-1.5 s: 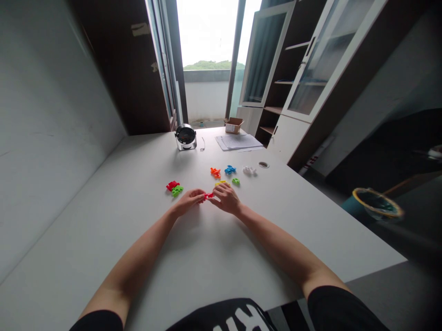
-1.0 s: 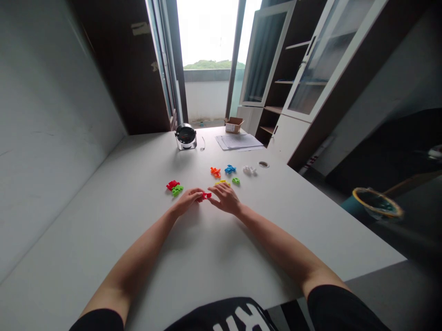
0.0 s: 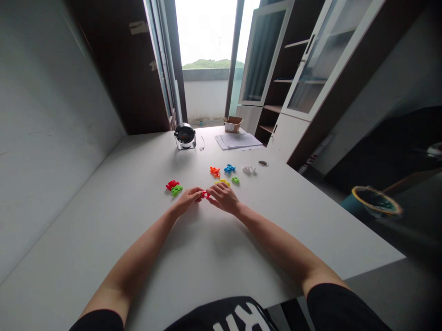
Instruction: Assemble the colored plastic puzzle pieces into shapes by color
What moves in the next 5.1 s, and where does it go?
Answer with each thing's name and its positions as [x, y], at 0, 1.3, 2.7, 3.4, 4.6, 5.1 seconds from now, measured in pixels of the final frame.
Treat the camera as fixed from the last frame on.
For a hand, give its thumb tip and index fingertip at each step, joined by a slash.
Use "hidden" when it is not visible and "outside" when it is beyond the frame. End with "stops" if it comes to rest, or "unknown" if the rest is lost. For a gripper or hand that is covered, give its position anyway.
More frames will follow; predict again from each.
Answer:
red plastic puzzle piece: [205, 195] hidden [256, 177] stops
red plastic puzzle piece: hidden hidden hidden [176, 185] [205, 191] [207, 193]
red plastic puzzle piece: [173, 184] [173, 184] [177, 184] [180, 183] [185, 180] [185, 180]
green plastic puzzle piece: [178, 188] [178, 188] [184, 188] [186, 187] stops
left hand: [203, 193]/[206, 195] [171, 187]/[176, 183] [174, 185]/[177, 185] [181, 186]/[178, 183] [205, 189]/[203, 188] [205, 189]/[206, 189]
right hand: [209, 198]/[207, 194] [250, 175]/[251, 172] [208, 199]/[206, 199] [209, 198]/[208, 200] [208, 197]/[205, 189] [209, 197]/[207, 193]

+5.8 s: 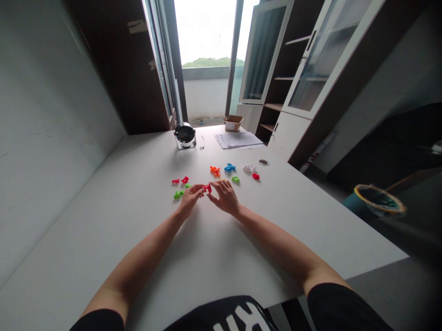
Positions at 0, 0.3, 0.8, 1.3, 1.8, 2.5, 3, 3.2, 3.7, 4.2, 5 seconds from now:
red plastic puzzle piece: [208, 188] [209, 189] [209, 191] [206, 191] [206, 193] [207, 192] [208, 192] [211, 186] [243, 175] [263, 174] [265, 174]
left hand: [205, 189]/[206, 187] [204, 189]/[206, 189] [206, 191]/[208, 189] [202, 188]/[204, 191] [204, 189]/[206, 193] [204, 189]/[205, 191] [205, 189]/[205, 194] [203, 188]/[204, 190] [189, 185]/[192, 186] [187, 187]/[189, 186] [190, 191]/[191, 184]
right hand: [208, 195]/[208, 185] [209, 195]/[207, 186] [208, 195]/[211, 188] [210, 195]/[205, 187] [208, 198]/[206, 192] [209, 195]/[207, 188] [208, 197]/[206, 189] [214, 191]/[212, 183] [241, 177]/[244, 174] [262, 175]/[265, 174] [264, 175]/[264, 173]

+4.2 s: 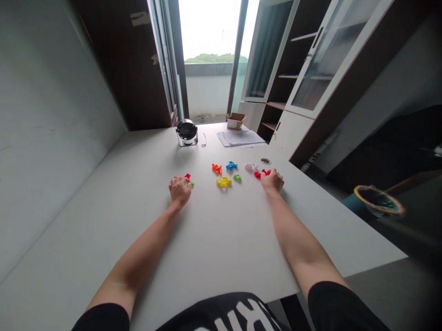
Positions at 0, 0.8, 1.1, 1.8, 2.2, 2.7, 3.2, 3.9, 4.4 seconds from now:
green plastic puzzle piece: [191, 184] [192, 184] [195, 187] [208, 187] stops
left hand: [190, 184]/[191, 182] [192, 187]/[193, 181] [193, 189]/[196, 186] [204, 188]/[204, 189] [204, 189]/[206, 190] [208, 191]/[208, 186] [209, 190]/[210, 188] [206, 187]/[207, 194] [209, 192]/[210, 187]
right hand: [264, 174]/[267, 173] [267, 173]/[267, 171] [251, 170]/[249, 169] [213, 192]/[208, 188] [213, 192]/[208, 190] [214, 190]/[210, 187] stops

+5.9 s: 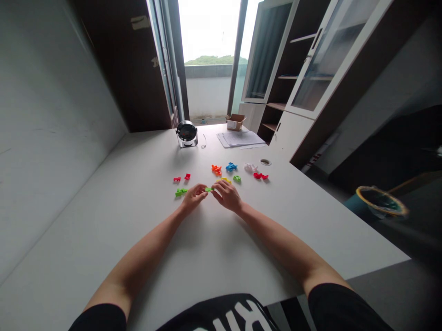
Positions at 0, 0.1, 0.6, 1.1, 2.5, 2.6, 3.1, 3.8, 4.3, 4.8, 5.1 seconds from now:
green plastic puzzle piece: [209, 189] [209, 189] [209, 190] [215, 185] [239, 180] stops
green plastic puzzle piece: [183, 191] [183, 191] [183, 191] [183, 191] [194, 189] [193, 188] [188, 183] [195, 188] [204, 188] [209, 190] [211, 189]
left hand: [208, 193]/[208, 190] [209, 193]/[209, 191] [208, 192]/[208, 194] [207, 191]/[208, 191] [192, 193]/[198, 187] [190, 192]/[195, 185] [188, 182]/[188, 177] [196, 187]/[197, 183] [207, 191]/[204, 184] [209, 190]/[208, 187] [208, 190]/[208, 187]
right hand: [212, 192]/[211, 191] [213, 192]/[212, 191] [212, 194]/[210, 191] [217, 187]/[215, 184] [225, 180]/[224, 183] [219, 185]/[218, 188] [213, 192]/[213, 195] [212, 193]/[212, 196] [211, 194]/[208, 191] stops

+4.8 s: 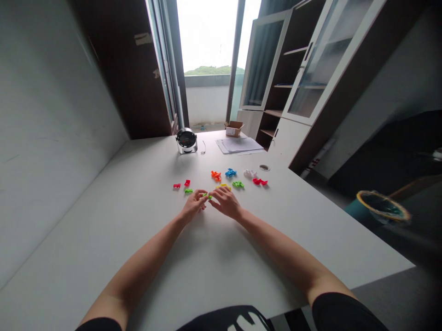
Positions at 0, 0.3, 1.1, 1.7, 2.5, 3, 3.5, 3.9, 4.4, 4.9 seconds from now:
left hand: [209, 196]/[208, 194] [208, 196]/[208, 194] [205, 199]/[207, 194] [209, 207]/[213, 202] [209, 208]/[216, 203] [200, 198]/[204, 196] [203, 202]/[208, 195] [207, 202]/[211, 197] [204, 195]/[209, 199] [210, 200]/[210, 197]
right hand: [210, 201]/[209, 197] [212, 198]/[211, 197] [211, 200]/[209, 198] [229, 185]/[223, 185] [220, 192]/[220, 197] [215, 201]/[214, 201] [213, 198]/[212, 197] [212, 196]/[212, 197] [211, 198]/[210, 196] [211, 197]/[213, 200]

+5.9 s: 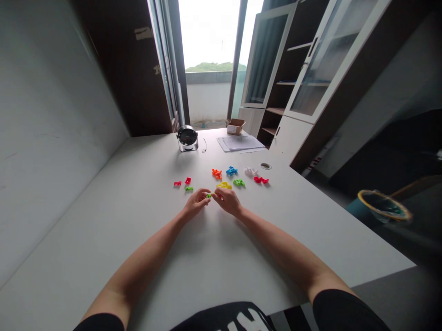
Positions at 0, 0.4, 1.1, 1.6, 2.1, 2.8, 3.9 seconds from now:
green plastic puzzle piece: [209, 195] [210, 194] [207, 197] [226, 178] [239, 182] stops
left hand: [211, 199]/[211, 194] [210, 198]/[211, 195] [206, 193]/[207, 199] [207, 193]/[210, 194] [208, 197]/[211, 196] [206, 197]/[209, 197] [196, 196]/[199, 191]
right hand: [212, 195]/[217, 199] [212, 195]/[213, 195] [212, 200]/[208, 196] [230, 182]/[230, 180] [246, 183]/[244, 182] [247, 184]/[244, 182] [225, 188]/[222, 187]

